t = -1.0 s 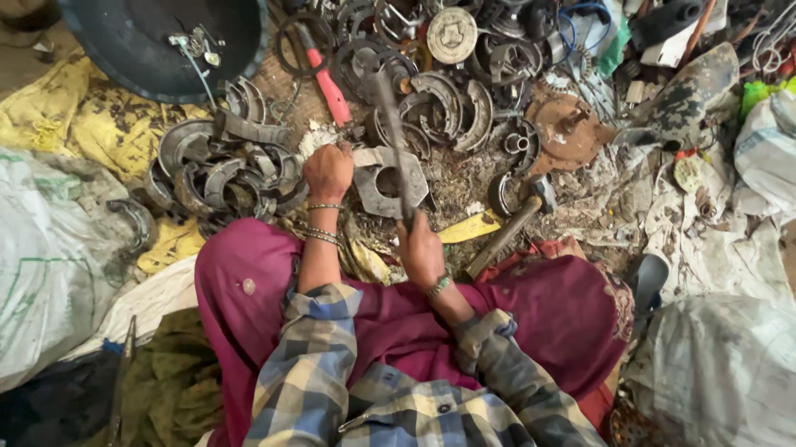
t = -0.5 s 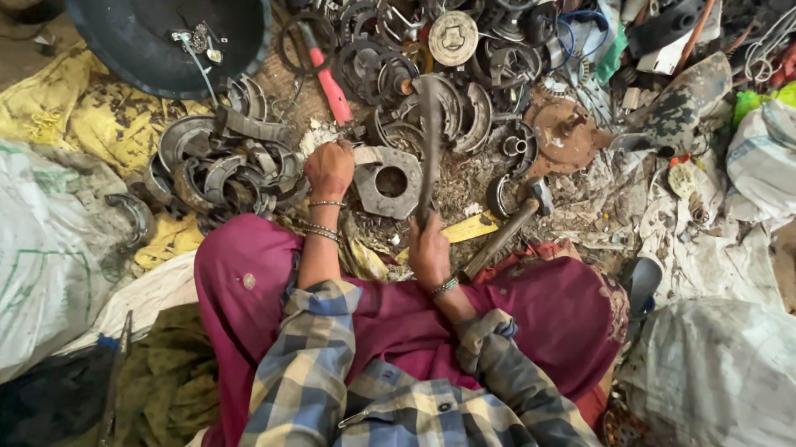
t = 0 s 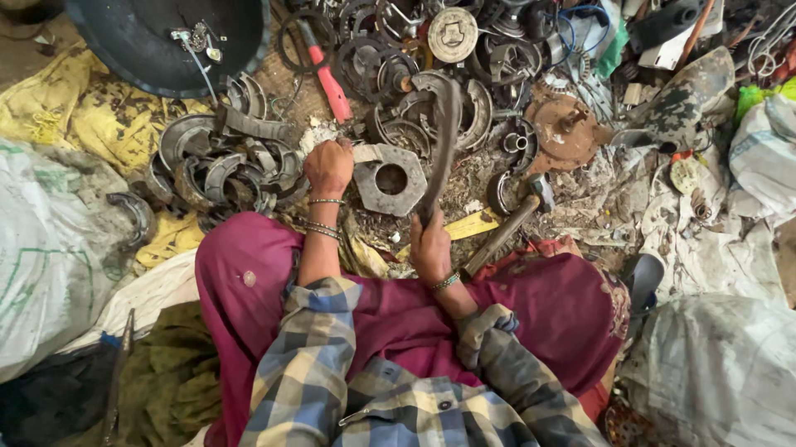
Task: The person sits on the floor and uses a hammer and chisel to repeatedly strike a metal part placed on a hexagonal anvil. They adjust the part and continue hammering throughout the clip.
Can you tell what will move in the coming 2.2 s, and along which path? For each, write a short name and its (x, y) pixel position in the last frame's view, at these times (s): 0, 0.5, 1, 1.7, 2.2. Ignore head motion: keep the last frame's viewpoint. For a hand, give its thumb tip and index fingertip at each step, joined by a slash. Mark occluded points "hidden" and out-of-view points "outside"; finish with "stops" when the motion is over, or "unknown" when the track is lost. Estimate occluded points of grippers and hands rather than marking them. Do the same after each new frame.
long curved metal blade: (445, 151) (450, 167) (396, 151) (406, 159) (518, 209)
pale curved brake shoe: (363, 153) (364, 155) (364, 154) (362, 156) (412, 136)
left hand: (346, 139)/(339, 157) (345, 138)/(338, 158) (346, 138)/(336, 155) (345, 138)/(337, 158) (416, 124)/(387, 147)
right hand: (416, 227)/(426, 222) (414, 223)/(425, 219) (401, 220)/(414, 216) (405, 221)/(418, 217) (478, 213)/(482, 220)

